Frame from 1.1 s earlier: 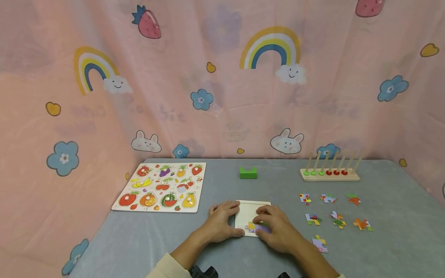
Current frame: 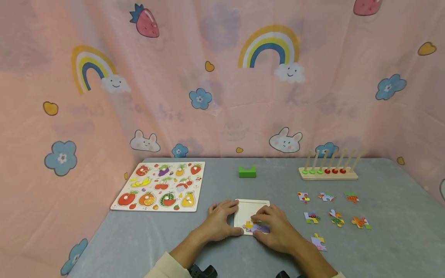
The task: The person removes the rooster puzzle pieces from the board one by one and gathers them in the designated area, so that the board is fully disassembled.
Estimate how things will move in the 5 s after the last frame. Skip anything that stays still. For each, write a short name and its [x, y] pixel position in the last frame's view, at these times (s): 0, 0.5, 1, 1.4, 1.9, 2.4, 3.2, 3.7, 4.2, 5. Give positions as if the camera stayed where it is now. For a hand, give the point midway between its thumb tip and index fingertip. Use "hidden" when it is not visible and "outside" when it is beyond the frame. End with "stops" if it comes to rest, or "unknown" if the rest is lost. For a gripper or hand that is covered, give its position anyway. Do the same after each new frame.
yellow and purple puzzle piece: [250, 226] [252, 224] [259, 216] [276, 214] [309, 217] [334, 226] [345, 240] [345, 244] stops
right hand: [258, 226] [259, 225] [265, 217] [282, 213] [315, 215] [340, 223] [350, 236] [350, 241] [351, 239] [324, 211]

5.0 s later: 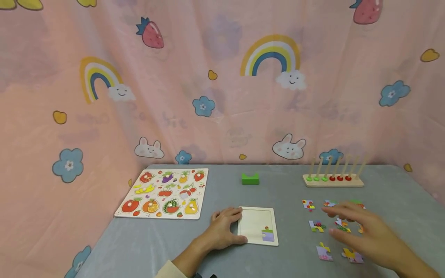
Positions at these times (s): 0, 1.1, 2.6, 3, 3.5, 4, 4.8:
green and purple puzzle piece: [268, 235] [268, 235] [267, 234] [267, 232] [276, 228] [297, 227] [347, 236]
right hand: [329, 219] [275, 215] [270, 230] [271, 228] [280, 225] [301, 225] [347, 235]

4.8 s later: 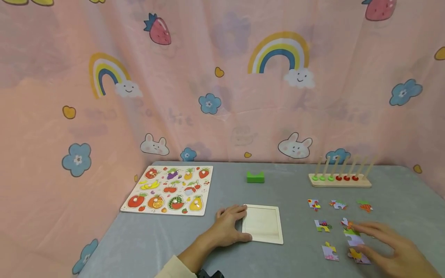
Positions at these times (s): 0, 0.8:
green and purple puzzle piece: [353, 237] [384, 253]
right hand: [354, 236] [387, 247]

